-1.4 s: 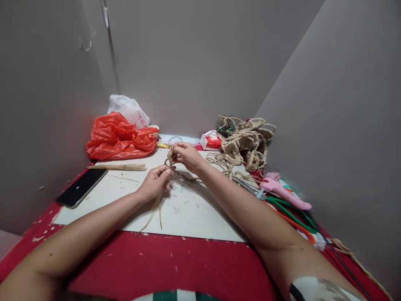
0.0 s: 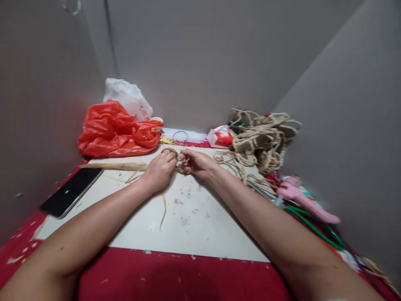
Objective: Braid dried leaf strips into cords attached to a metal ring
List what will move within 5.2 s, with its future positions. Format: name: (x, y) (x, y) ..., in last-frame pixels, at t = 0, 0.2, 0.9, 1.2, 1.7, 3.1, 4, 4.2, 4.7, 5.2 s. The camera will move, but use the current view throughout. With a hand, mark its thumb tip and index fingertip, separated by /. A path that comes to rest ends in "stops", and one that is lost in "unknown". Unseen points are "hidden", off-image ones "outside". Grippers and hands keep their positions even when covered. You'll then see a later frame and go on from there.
partly braided dried leaf strips: (179, 161) (179, 161) (176, 158) (179, 161) (186, 155) (187, 165) (182, 153) (185, 157) stops
left hand: (175, 166)/(178, 165) (176, 167)/(179, 167) (172, 168)/(174, 169) (176, 170)/(178, 171) (177, 166)/(181, 168) (189, 171)/(189, 176) (184, 156)/(185, 158) (186, 162)/(188, 165) stops
right hand: (180, 152)/(183, 157) (182, 150)/(182, 155) (178, 159)/(179, 161) (182, 160)/(185, 164) (192, 145)/(197, 146) (190, 148)/(194, 151) (187, 144)/(186, 144) (187, 144)/(187, 143) (198, 163)/(194, 163) (186, 156)/(189, 162)

